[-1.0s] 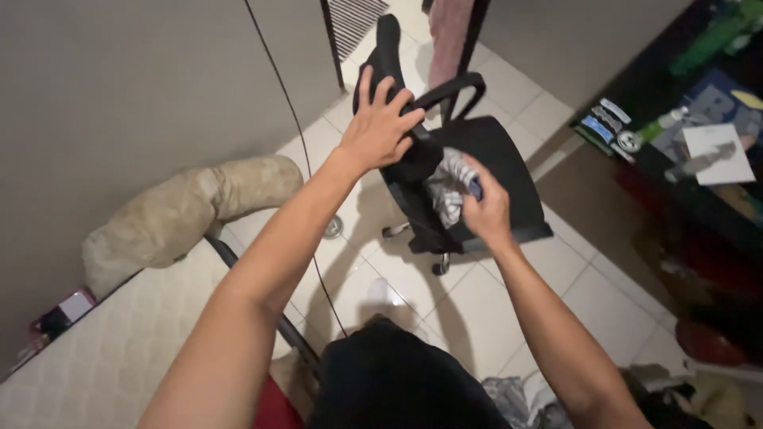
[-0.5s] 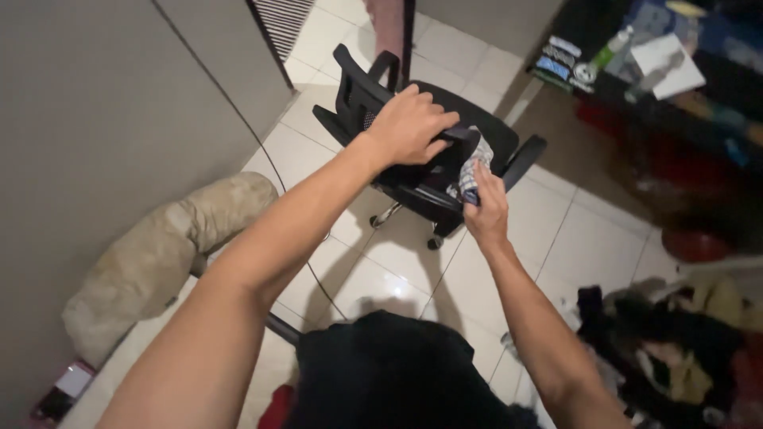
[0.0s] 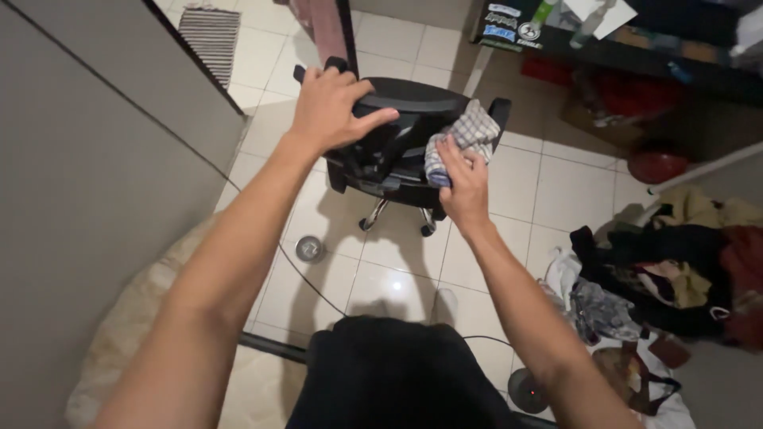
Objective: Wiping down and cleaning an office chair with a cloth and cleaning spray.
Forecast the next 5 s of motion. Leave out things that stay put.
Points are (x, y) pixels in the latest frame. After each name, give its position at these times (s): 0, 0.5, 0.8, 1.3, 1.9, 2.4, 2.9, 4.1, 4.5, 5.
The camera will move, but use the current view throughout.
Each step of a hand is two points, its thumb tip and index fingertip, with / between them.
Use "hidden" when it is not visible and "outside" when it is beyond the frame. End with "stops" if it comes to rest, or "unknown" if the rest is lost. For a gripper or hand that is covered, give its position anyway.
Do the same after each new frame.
black office chair: (399, 141) (396, 135) (410, 117) (404, 95) stops
checkered cloth: (463, 139) (476, 149) (505, 122) (538, 94) (535, 61) (581, 40) (648, 2) (627, 9) (526, 86) (457, 169)
small clear spray bottle: (591, 24) (591, 24) (591, 24) (591, 24) (591, 24) (591, 24) (591, 24) (579, 47) (535, 70) (429, 96)
left hand: (393, 117)/(366, 92) (433, 101)/(408, 78) (414, 164)/(414, 115) (431, 152)/(441, 122) (441, 124)/(442, 96) (536, 73)/(533, 43) (631, 10)/outside (610, 32)/(603, 19) (525, 108)/(511, 98) (456, 190)/(440, 171)
right hand: (452, 182)/(440, 143) (479, 178)/(476, 138) (495, 153)/(493, 112) (522, 131)/(520, 93) (538, 92)/(521, 60) (590, 43)/(591, 17) (644, 9)/outside outside (588, 19)/(571, 17) (472, 98)/(472, 81)

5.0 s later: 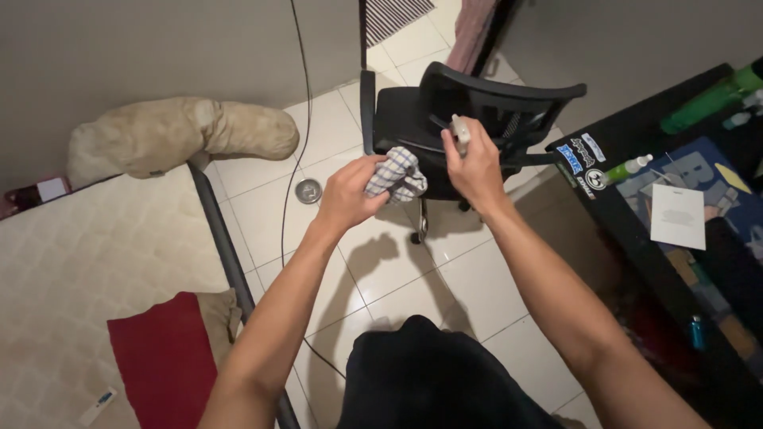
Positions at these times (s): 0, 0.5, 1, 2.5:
checkered cloth: (397, 175) (369, 181) (371, 191) (495, 208)
small clear spray bottle: (461, 138) (447, 143) (456, 160) (557, 193)
left hand: (385, 190)/(383, 164) (358, 197)/(354, 167) (361, 204)/(357, 179) (482, 216)/(482, 195)
right hand: (446, 132)/(457, 121) (428, 141)/(439, 130) (438, 153)/(448, 147) (569, 173)/(572, 174)

